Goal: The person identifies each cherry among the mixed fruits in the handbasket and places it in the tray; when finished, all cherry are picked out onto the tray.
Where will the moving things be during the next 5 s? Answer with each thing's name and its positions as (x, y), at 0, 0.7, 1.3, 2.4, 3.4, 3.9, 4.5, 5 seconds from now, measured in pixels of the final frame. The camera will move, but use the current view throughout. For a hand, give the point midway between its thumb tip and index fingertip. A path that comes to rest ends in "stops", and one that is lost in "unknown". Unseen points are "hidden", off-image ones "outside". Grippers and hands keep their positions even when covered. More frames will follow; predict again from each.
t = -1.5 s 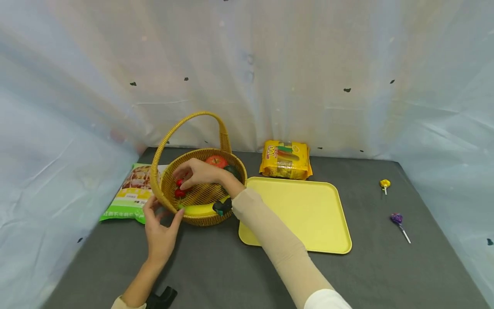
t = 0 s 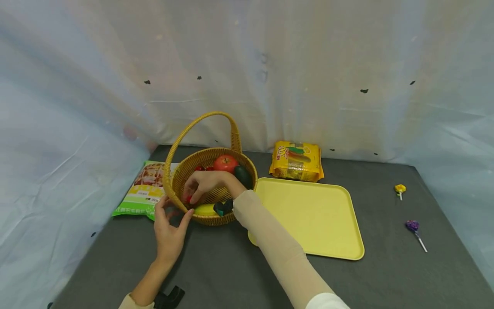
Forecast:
dark red cherry: (190, 199) (272, 176) (265, 188) stops
red cherry: (198, 187) (198, 187) (198, 187) (198, 187) (198, 187) (194, 190) (195, 189) (260, 166)
right hand: (185, 201) (265, 176) (260, 191) (263, 190) (189, 180) (188, 189) (190, 192) (252, 168)

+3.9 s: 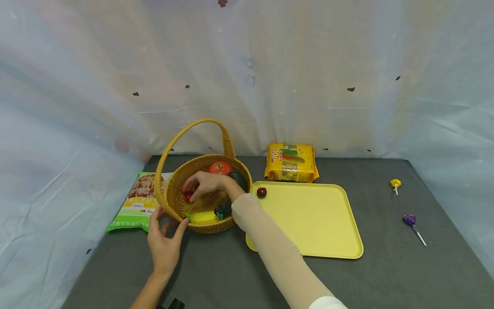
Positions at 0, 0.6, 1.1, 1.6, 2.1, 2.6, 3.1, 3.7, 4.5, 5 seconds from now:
red cherry: (188, 198) (189, 197) (253, 170) (274, 186) (277, 190) (278, 189) (279, 190) (279, 191) (280, 191) hidden
red cherry: (197, 187) (197, 187) (197, 187) (197, 187) (197, 187) (197, 187) (197, 187) (197, 187) (197, 190) (214, 180)
right hand: (182, 197) (184, 200) (245, 172) (269, 187) (272, 191) (276, 189) (278, 190) (219, 167) (193, 203) (205, 182)

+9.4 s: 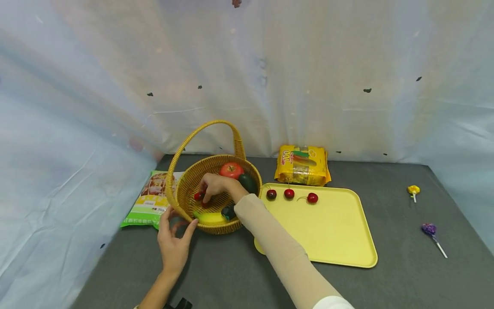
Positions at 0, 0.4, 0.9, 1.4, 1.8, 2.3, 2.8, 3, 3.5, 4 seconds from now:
red cherry: (204, 180) (203, 181) (279, 170) (331, 197) stops
right hand: (197, 197) (198, 186) (271, 175) (326, 199) (327, 199) (331, 192) (247, 178) (211, 186) (199, 197) (204, 207)

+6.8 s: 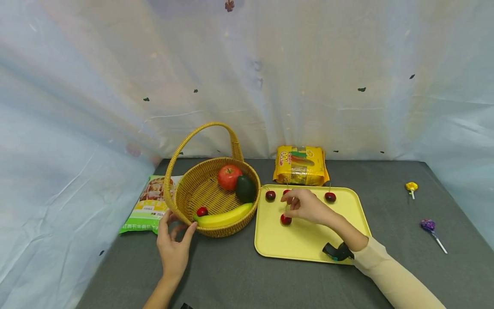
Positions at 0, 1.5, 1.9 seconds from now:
red cherry: (202, 211) (200, 210) (202, 195)
right hand: (278, 209) (194, 214) (194, 201)

